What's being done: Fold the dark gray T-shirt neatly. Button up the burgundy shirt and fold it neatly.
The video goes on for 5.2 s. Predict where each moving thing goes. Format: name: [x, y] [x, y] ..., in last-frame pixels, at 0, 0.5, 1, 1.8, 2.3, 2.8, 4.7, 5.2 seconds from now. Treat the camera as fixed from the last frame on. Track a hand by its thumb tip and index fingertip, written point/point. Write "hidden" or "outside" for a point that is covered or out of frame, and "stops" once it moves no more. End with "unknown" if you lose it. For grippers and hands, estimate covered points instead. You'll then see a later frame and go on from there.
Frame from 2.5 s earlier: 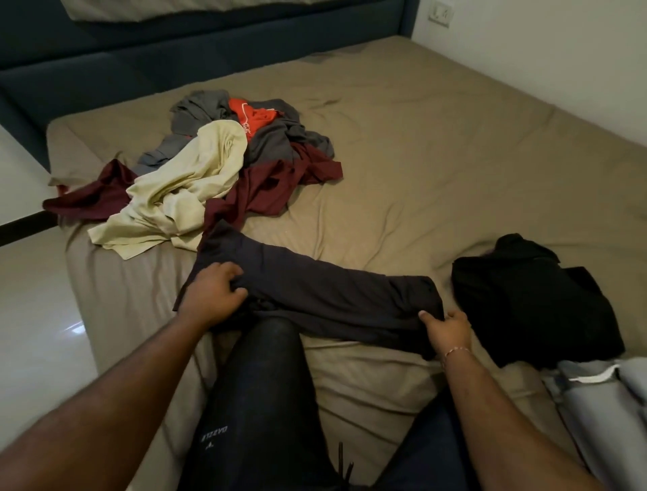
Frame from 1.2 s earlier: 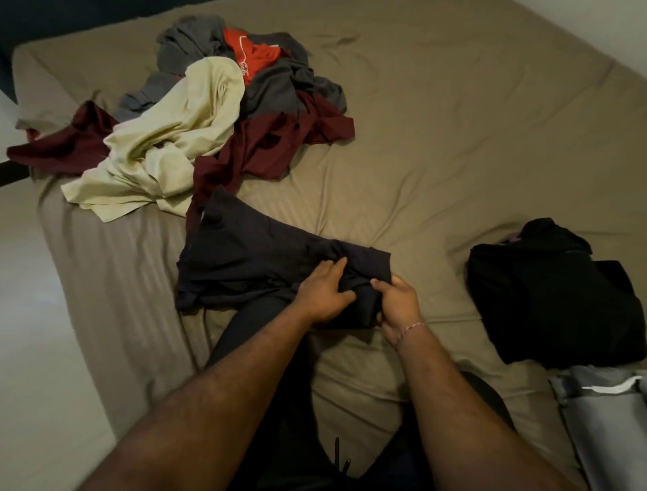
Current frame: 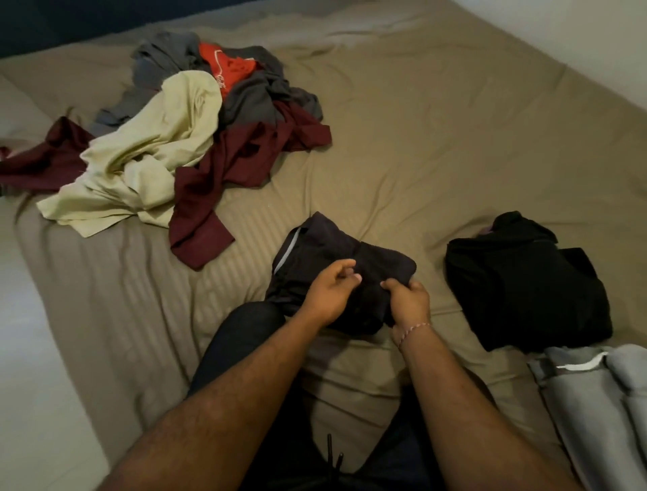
dark gray T-shirt: [339, 268] [292, 256] [282, 211] [562, 262] [595, 281] [570, 302] stops
burgundy button-up shirt: [238, 160] [238, 160] [238, 160] [238, 160] [238, 160] [238, 160] [307, 250] [315, 259]
left hand: [356, 275]/[355, 263] [271, 249]/[266, 238] [287, 226]/[306, 232] [477, 253]/[499, 236] [492, 296]/[498, 302] [310, 251]/[317, 244] [391, 418]/[446, 402] [278, 265]/[291, 268]
right hand: [378, 287]/[385, 279] [317, 271]/[343, 269] [284, 276]/[275, 240] [524, 289]/[538, 271] [498, 325]/[525, 336] [336, 259]/[334, 252] unknown

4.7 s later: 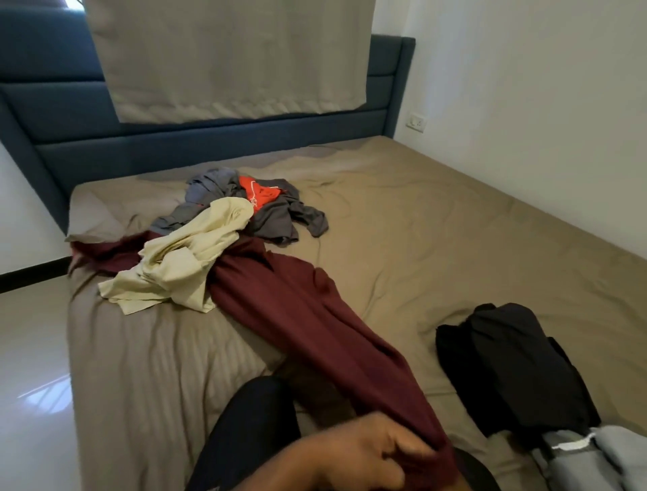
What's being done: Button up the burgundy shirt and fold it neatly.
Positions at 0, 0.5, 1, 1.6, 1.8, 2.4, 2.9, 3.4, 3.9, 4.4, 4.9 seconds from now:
burgundy button-up shirt: [318, 324] [322, 340] [330, 344] [311, 332] [330, 344] [325, 391] [333, 329] [332, 319] [322, 273] [345, 139] [411, 60]
left hand: [392, 463]/[438, 447] [295, 334]/[304, 339] [309, 322]/[301, 291] [325, 379]/[328, 347] [330, 375]/[316, 340] [365, 331]/[350, 334] [333, 267]/[326, 259] [236, 248]/[232, 233] [223, 169]/[241, 152] outside outside

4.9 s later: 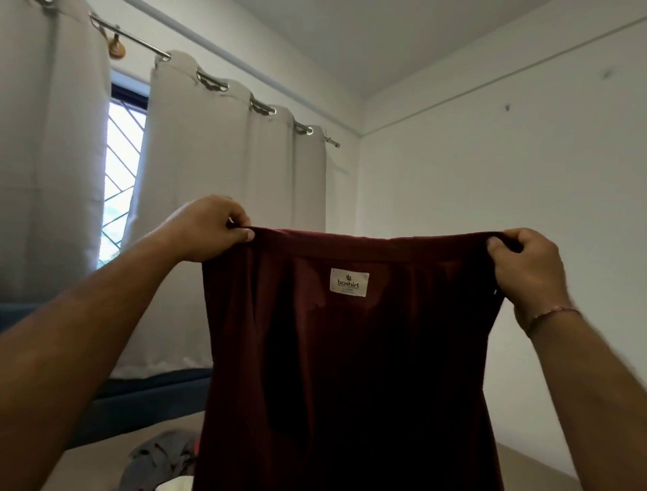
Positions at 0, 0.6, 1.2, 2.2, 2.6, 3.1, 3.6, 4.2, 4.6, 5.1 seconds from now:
burgundy button-up shirt: [349, 359] outside outside outside outside outside outside outside outside outside
left hand: [253, 234]/[247, 234] outside outside outside outside outside outside outside outside outside
right hand: [490, 238]/[488, 237] outside outside outside outside outside outside outside outside outside

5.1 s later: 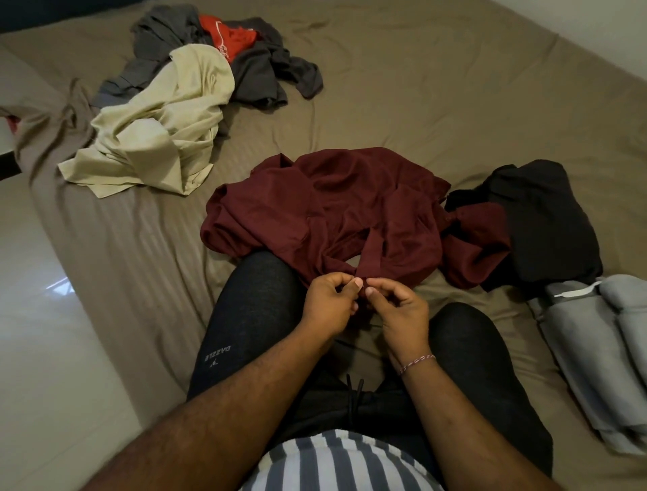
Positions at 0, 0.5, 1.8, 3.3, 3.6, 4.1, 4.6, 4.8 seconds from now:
burgundy button-up shirt: [346, 211] [347, 210] [351, 212] [362, 208] [346, 201] [380, 227] [359, 248] [358, 262]
left hand: [357, 278]/[363, 287] [359, 279]/[364, 289] [368, 288]/[364, 295] [299, 217]/[305, 212] [280, 143]/[302, 130] [348, 129]/[347, 113] [364, 197]/[359, 187] [368, 210]/[363, 202]
right hand: [368, 292]/[369, 283] [366, 290]/[364, 285] [375, 291]/[372, 297] [387, 255]/[392, 261] [428, 213]/[426, 220] [473, 158]/[435, 163] [416, 196]/[395, 184] [395, 206]/[389, 193]

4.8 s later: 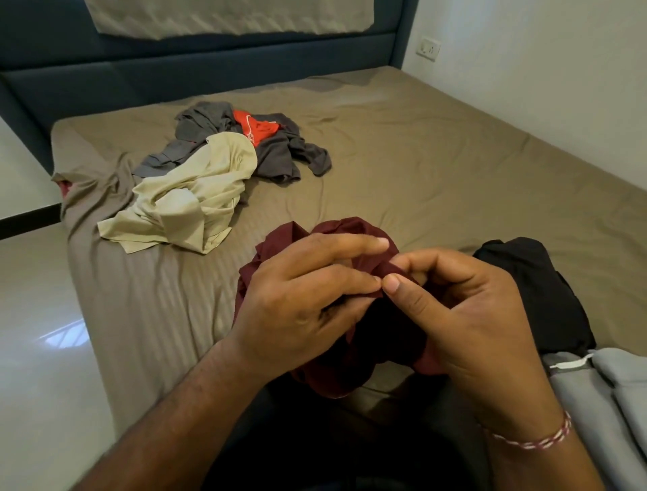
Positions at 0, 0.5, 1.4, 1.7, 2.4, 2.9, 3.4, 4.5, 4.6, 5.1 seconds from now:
burgundy button-up shirt: [362, 322] [348, 328] [339, 306] [331, 300] [345, 310] [332, 269] [336, 271] [340, 296] [340, 295] [344, 300]
left hand: [369, 281]/[366, 274] [368, 288]/[368, 273] [283, 289]/[294, 283] [238, 225]/[235, 213] [365, 291]/[362, 287] [364, 304]/[360, 303] [355, 298]/[351, 290] [364, 300]/[360, 293] [364, 301]/[359, 296] [348, 334]/[346, 330]
right hand: [390, 280]/[386, 270] [378, 292]/[382, 290] [406, 303]/[410, 298] [407, 309]/[405, 306] [403, 297]/[386, 284] [392, 317]/[377, 311] [392, 306]/[376, 294] [379, 312]/[375, 309] [379, 311]/[375, 308] [389, 320]/[389, 326]

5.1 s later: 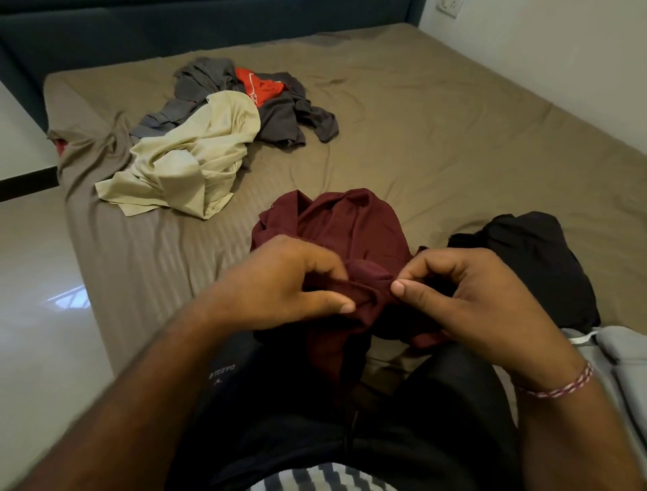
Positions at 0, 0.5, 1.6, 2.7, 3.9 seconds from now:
burgundy button-up shirt: [349, 263] [324, 258] [391, 292] [343, 324] [325, 286]
left hand: [351, 299]/[350, 295] [212, 174]/[205, 160] [392, 230]/[383, 237] [372, 252]/[365, 244] [280, 237]/[287, 226]
right hand: [396, 285]/[395, 291] [409, 274]/[406, 275] [435, 231]/[421, 229] [380, 259]/[363, 237] [417, 257]/[410, 264]

